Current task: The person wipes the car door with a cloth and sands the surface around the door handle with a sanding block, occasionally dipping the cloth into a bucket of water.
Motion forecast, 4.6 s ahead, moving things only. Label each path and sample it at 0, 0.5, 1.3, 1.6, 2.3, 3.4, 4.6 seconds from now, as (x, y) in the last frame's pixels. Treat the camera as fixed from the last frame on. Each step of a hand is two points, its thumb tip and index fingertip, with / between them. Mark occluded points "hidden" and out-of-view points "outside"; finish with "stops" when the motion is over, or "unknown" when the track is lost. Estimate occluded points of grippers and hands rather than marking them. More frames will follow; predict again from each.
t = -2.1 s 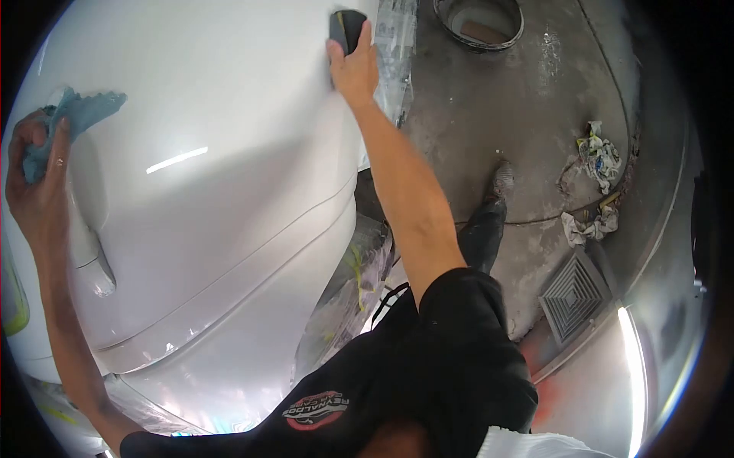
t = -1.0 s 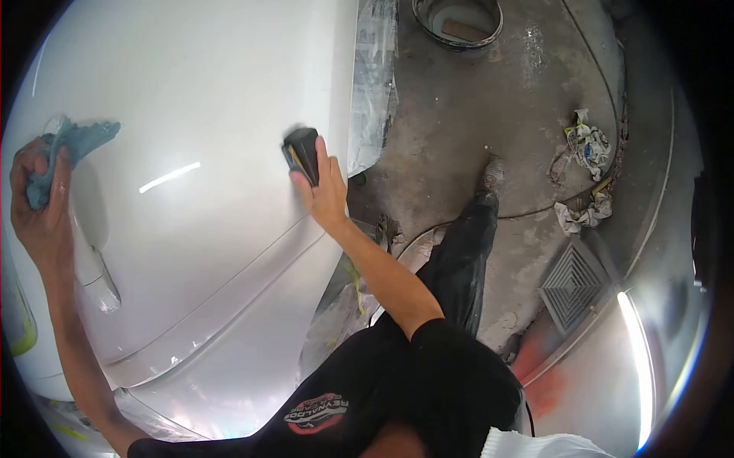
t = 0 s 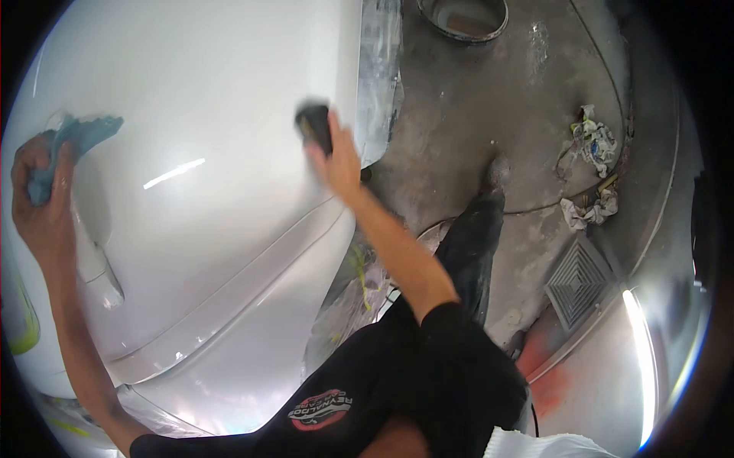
black sanding block: (315, 128) (335, 87) (313, 149) (317, 70) (265, 156) (300, 13) (263, 153)
blue cloth: (69, 143) (70, 147) (104, 127) (72, 138) (65, 146) stops
left hand: (64, 151)/(49, 150) (64, 152)/(51, 148) (53, 145)/(39, 165) (64, 153)/(53, 149) (65, 145)/(51, 147) (63, 148)/(50, 158) (64, 148)/(53, 155)
right hand: (311, 136)/(338, 99) (330, 109)/(352, 76) (306, 160)/(331, 122) (304, 94)/(337, 62) (264, 167)/(289, 119) (282, 39)/(320, 5) (257, 163)/(280, 109)

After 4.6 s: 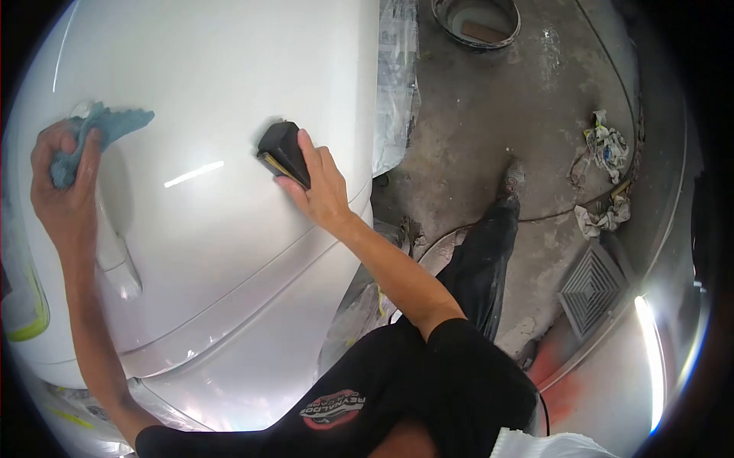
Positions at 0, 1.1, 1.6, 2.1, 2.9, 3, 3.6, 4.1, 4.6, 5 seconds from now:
black sanding block: (287, 153) (344, 50) (354, 50) (354, 61) (354, 88) (357, 45) (322, 52) (296, 77) (284, 100) (323, 45)
left hand: (90, 134)/(78, 141) (88, 136)/(76, 143) (88, 137)/(75, 143) (87, 139)/(72, 137) (82, 140)/(70, 133) (77, 146)/(65, 140) (87, 139)/(72, 133) stops
right hand: (280, 162)/(304, 110) (330, 72)/(364, 45) (337, 73)/(371, 47) (339, 87)/(370, 58) (348, 109)/(369, 77) (350, 60)/(372, 31) (309, 77)/(345, 44) (289, 103)/(320, 60) (281, 110)/(309, 63) (309, 68)/(348, 39)

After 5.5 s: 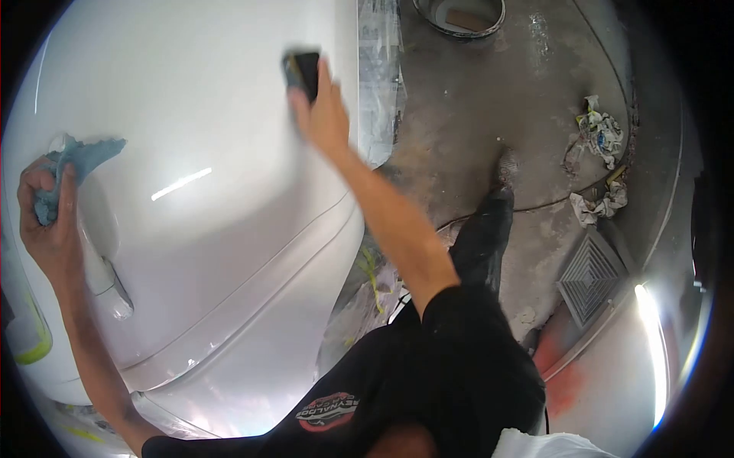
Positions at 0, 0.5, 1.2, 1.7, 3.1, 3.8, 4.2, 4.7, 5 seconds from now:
black sanding block: (303, 77) (318, 133) (334, 67) (342, 36) (308, 40) (312, 145) (381, 38) hidden hidden
blue cloth: (73, 164) (73, 164) (69, 170) (66, 174) (72, 161) (76, 163) (97, 160) (128, 136) (281, 101)
left hand: (67, 171)/(56, 176) (64, 170)/(57, 176) (64, 174)/(53, 169) (64, 173)/(56, 166) (67, 171)/(52, 165) (66, 170)/(58, 164) (76, 165)/(67, 130) (115, 125)/(107, 82) (291, 112)/(288, 85)
right hand: (293, 96)/(329, 58) (313, 138)/(340, 101) (328, 91)/(352, 57) (332, 57)/(357, 29) (293, 66)/(330, 34) (307, 150)/(333, 111) (373, 50)/(395, 29) (582, 281)/(596, 279) (556, 298)/(570, 292)

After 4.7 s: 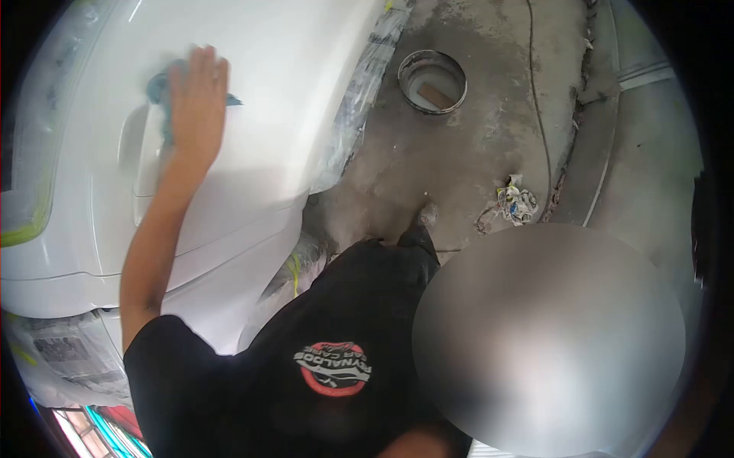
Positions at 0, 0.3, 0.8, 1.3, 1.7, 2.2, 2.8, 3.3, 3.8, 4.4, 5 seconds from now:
black sanding block: hidden hidden hidden hidden hidden (444, 27) (478, 133) (443, 132) (478, 51) (504, 65) (501, 39)
blue cloth: (178, 96) (278, 118) (314, 212) (390, 129) (410, 93) (407, 99) stops
left hand: (210, 95)/(218, 64) (291, 133)/(295, 114) (332, 202)/(332, 197) (381, 95)/(373, 94) (434, 72)/(420, 76) (475, 117)/(462, 119) (494, 160)/(458, 140) (471, 125)/(444, 140) (495, 48)/(441, 60) (513, 65)/(450, 73) (490, 44)/(447, 47)
right hand: (472, 307)/(486, 308) (447, 314)/(461, 314) (509, 249)/(524, 250) (545, 111)/(555, 106) (557, 50)/(561, 45) (430, 20)/(431, 33) (426, 108)/(451, 149) (449, 88)/(439, 101) (488, 40)/(457, 31) (504, 53)/(467, 44) (504, 45)/(463, 29)

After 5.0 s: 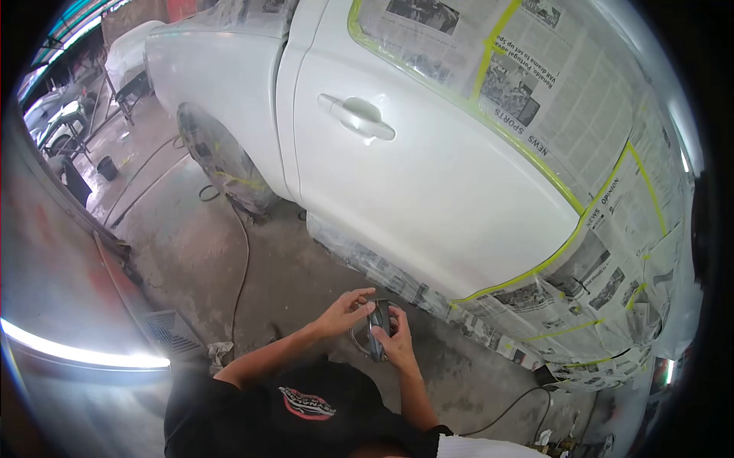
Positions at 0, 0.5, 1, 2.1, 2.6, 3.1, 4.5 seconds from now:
black sanding block: (380, 327) (417, 398) hidden (366, 408) (339, 374) (339, 339) (393, 104)
left hand: (372, 312)/(372, 289) (284, 418)/(501, 324) (282, 359)/(488, 393) (278, 353)/(276, 351) (239, 333)/(237, 337) (309, 173)/(312, 163) (262, 355)/(257, 355)
right hand: (374, 327)/(389, 309) (406, 395)/(422, 389) (381, 422)/(389, 424) (359, 398)/(377, 400) (334, 368)/(352, 367) (335, 334)/(354, 332) (397, 112)/(377, 97)

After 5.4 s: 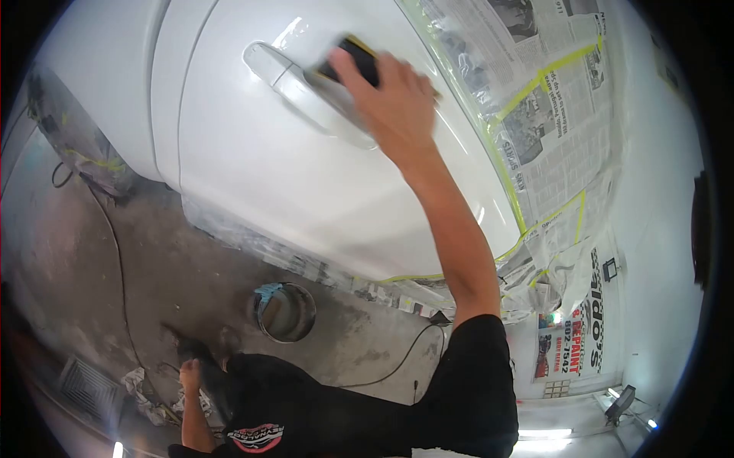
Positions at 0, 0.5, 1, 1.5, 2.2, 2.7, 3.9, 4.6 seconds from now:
black sanding block: (369, 76) (367, 79) (384, 92) (421, 150) (401, 128) (347, 59) (351, 72) (396, 102)
left hand: (195, 359)/(192, 360) (188, 360)/(185, 361) (192, 365)/(190, 365) (192, 367)/(190, 366) (191, 364)/(189, 365) (189, 367)/(187, 368) (186, 365)/(183, 366) (209, 303)/(202, 296)
right hand: (368, 82)/(338, 57) (371, 93)/(340, 66) (378, 98)/(351, 75) (414, 144)/(394, 123) (391, 126)/(371, 101) (357, 73)/(331, 44) (348, 77)/(313, 56) (394, 113)/(361, 92)

